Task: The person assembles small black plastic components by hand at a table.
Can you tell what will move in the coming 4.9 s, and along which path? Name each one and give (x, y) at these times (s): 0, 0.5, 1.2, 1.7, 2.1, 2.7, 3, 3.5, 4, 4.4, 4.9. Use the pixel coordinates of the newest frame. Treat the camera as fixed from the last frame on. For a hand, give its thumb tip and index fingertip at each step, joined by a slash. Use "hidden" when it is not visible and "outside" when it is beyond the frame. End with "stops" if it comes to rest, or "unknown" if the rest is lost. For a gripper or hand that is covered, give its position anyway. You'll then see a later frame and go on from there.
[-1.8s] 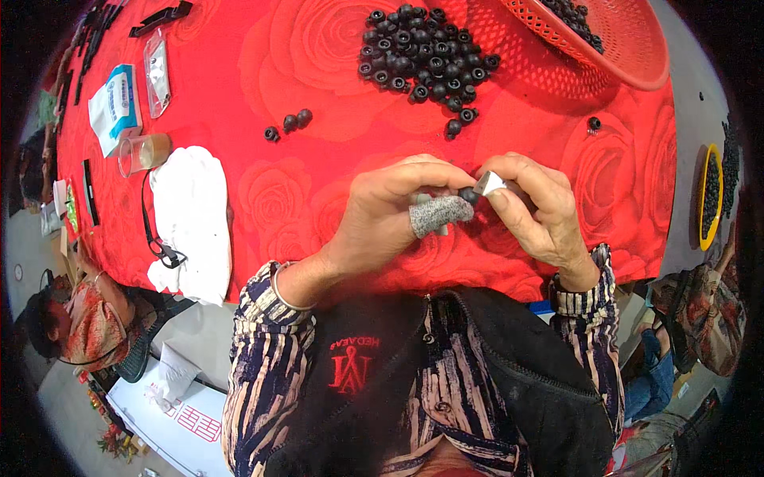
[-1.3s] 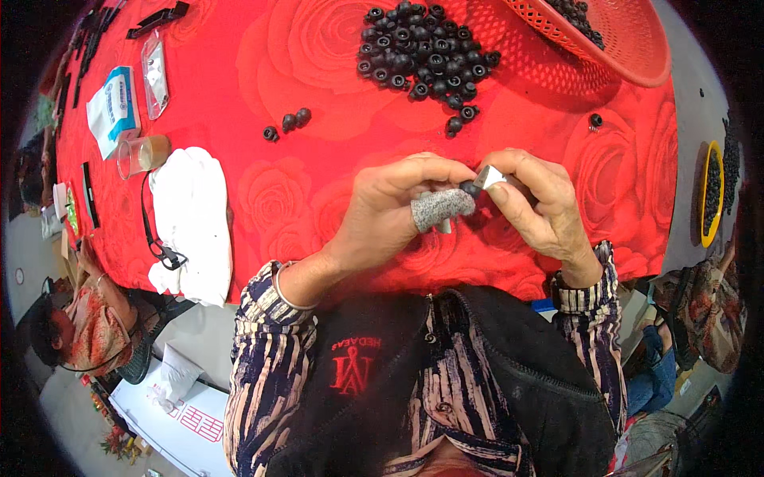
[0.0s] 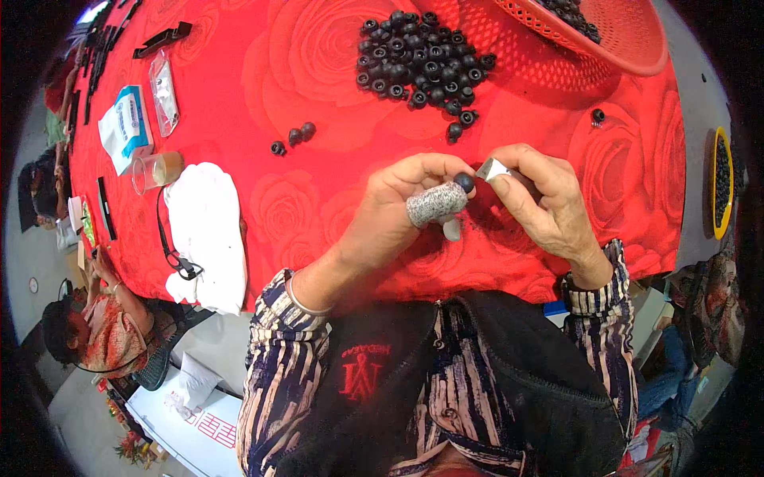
small blade with white-wrapped handle: (491, 171) (485, 173) (485, 178) (487, 185) (486, 189) (528, 181) (495, 213) (514, 209) (487, 178) stops
black plastic ball component: (463, 181) (466, 187) (467, 191) (470, 199) (471, 204) (455, 181) (476, 204) (470, 195) stops
left hand: (459, 187)/(469, 169) (457, 194)/(470, 177) (459, 201)/(470, 182) (462, 203)/(475, 194) (459, 204)/(474, 197) (433, 177)/(455, 171) (457, 201)/(478, 195) (457, 201)/(473, 190) (461, 201)/(471, 185) stops
right hand: (497, 181)/(492, 171) (492, 185)/(486, 176) (493, 188)/(489, 181) (497, 195)/(493, 184) (497, 200)/(490, 190) (508, 205)/(505, 185) (483, 220)/(474, 184) (486, 224)/(490, 196) (494, 191)/(485, 171) (497, 191)/(488, 175) (495, 197)/(490, 181)

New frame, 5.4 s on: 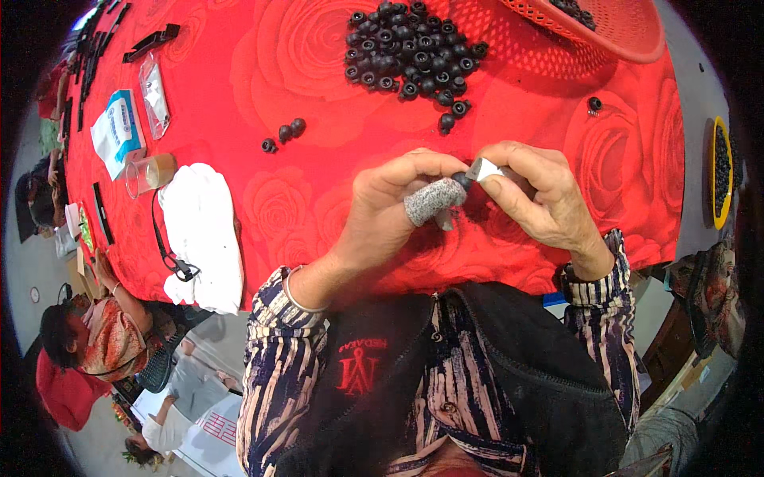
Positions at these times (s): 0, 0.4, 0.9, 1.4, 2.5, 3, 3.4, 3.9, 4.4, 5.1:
small blade with white-wrapped handle: (483, 169) (482, 174) (482, 171) (510, 182) (505, 175) (482, 175) (485, 179) (484, 199) (487, 213) (502, 227)
black plastic ball component: (461, 181) (462, 183) (461, 180) (464, 185) (464, 188) (465, 191) (469, 194) (473, 216) (463, 199) (471, 196)
left hand: (453, 191)/(465, 172) (452, 193)/(466, 177) (453, 192)/(463, 173) (445, 181)/(467, 179) (448, 188)/(466, 175) (449, 191)/(466, 180) (451, 194)/(469, 185) (458, 202)/(476, 207) (453, 201)/(467, 206) (461, 185)/(475, 194)
right hand: (490, 185)/(482, 171) (488, 187)/(483, 175) (489, 184)/(483, 172) (492, 204)/(489, 168) (497, 195)/(495, 165) (493, 184)/(482, 167) (493, 190)/(485, 175) (494, 208)/(485, 195) (494, 220)/(486, 208) (470, 204)/(483, 183)

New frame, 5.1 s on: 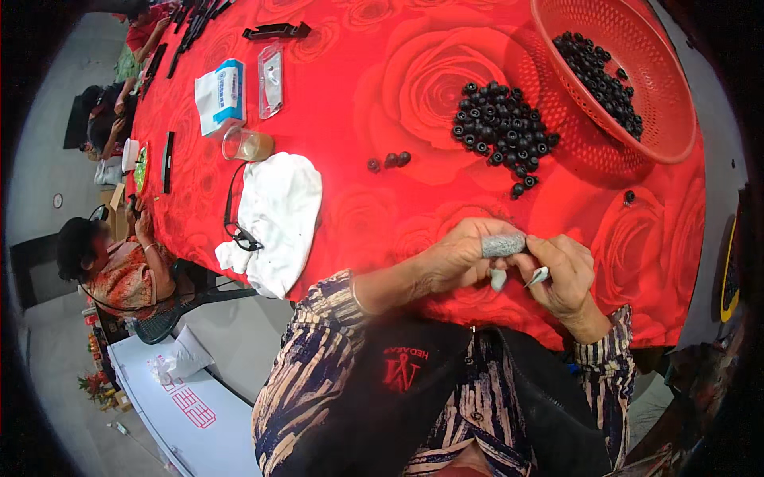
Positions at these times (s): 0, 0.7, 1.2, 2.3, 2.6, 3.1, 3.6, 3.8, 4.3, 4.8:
small blade with white-wrapped handle: (538, 277) (549, 229) (549, 254) (541, 233) (536, 237) (532, 237) (531, 243) (531, 246) (531, 247) (536, 260)
black plastic ball component: (525, 244) (416, 145) stops
black plastic ball component: (517, 190) (513, 190) (517, 241) (517, 241) (516, 242) (517, 240) (516, 246) (518, 248) (518, 249) (524, 246)
left hand: (515, 239)/(523, 249) (493, 188)/(480, 175) (506, 239)/(508, 233) (508, 259)/(516, 236) (509, 258)/(516, 234) (509, 257)/(516, 236) (506, 252)/(517, 243) (505, 253)/(518, 247) (504, 254)/(517, 247) (508, 245)/(520, 242)
right hand: (518, 256)/(533, 240) (538, 230)/(547, 217) (529, 250)/(530, 228) (540, 245)/(537, 226) (538, 247)/(533, 230) (534, 250)/(532, 232) (532, 255)/(530, 239) (534, 256)/(529, 242) (534, 258)/(531, 247) (525, 263)/(530, 228)

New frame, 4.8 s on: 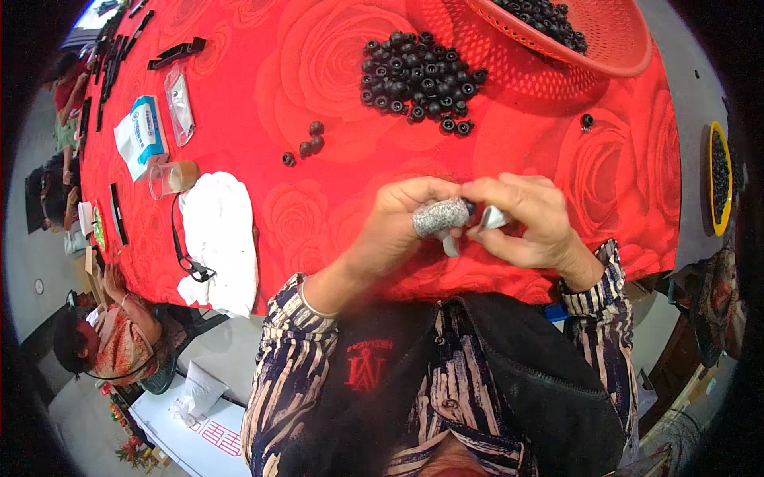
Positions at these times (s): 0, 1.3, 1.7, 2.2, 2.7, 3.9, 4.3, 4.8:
small blade with white-wrapped handle: (492, 218) (472, 209) (476, 207) (493, 208) (493, 244) (511, 231) (484, 188) (483, 190)
black plastic ball component: (469, 207) (346, 153) stops
black plastic ball component: (448, 125) (447, 126) (445, 132) (467, 196) (473, 218) (462, 201) stops
left hand: (454, 208)/(469, 201) (434, 135)/(440, 123) (437, 139)/(444, 123) (445, 188)/(465, 179) (457, 213)/(475, 210) (458, 213)/(468, 202) (458, 216)/(462, 192) (460, 217)/(465, 194)
right hand: (481, 223)/(473, 184) (469, 215)/(477, 194) (471, 211)/(477, 189) (474, 216)/(474, 179) (479, 233)/(475, 196) (484, 227)/(481, 200) (491, 202)/(481, 180) (489, 203)/(481, 182)

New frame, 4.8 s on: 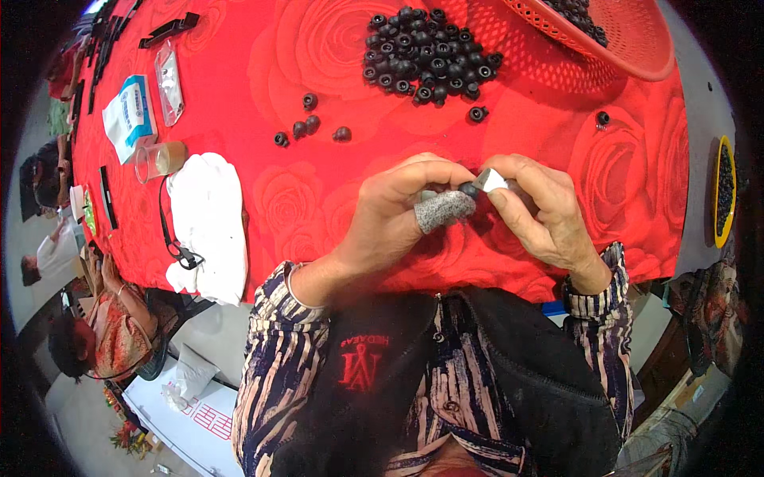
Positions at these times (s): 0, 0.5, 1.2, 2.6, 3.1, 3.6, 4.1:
left hand: (465, 209)/(471, 184) (457, 202)/(469, 184) (456, 207)/(473, 195) (460, 198)/(473, 180) (459, 205)/(471, 188) (460, 207)/(476, 197) (450, 196)/(464, 177)
right hand: (497, 195)/(489, 172) (497, 195)/(487, 177) (498, 205)/(490, 188) (496, 194)/(489, 167) (496, 200)/(487, 179) (499, 205)/(489, 186) (498, 194)/(488, 169)

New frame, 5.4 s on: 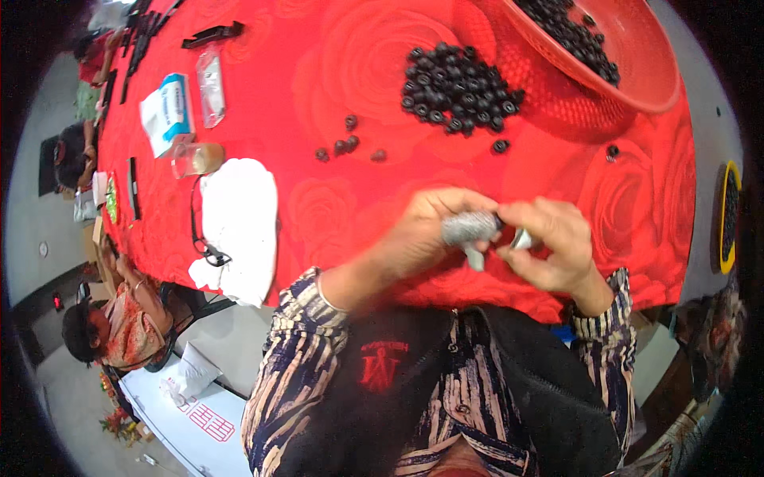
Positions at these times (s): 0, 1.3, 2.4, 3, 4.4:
small blade with white-wrapped handle: (522, 240) (508, 217) (502, 248) (495, 261) (508, 290)
black plastic ball component: (495, 222) (331, 148) stops
black plastic ball component: (500, 147) (508, 148) (486, 217) (492, 248) (488, 255)
left hand: (483, 217)/(499, 215) (488, 161)/(491, 144) (474, 219)/(480, 211) (475, 237)/(483, 230) (478, 251)/(490, 246)
right hand: (509, 245)/(508, 211) (506, 220)/(515, 200) (497, 249)/(491, 229) (486, 259)/(483, 223) (491, 265)/(496, 241)

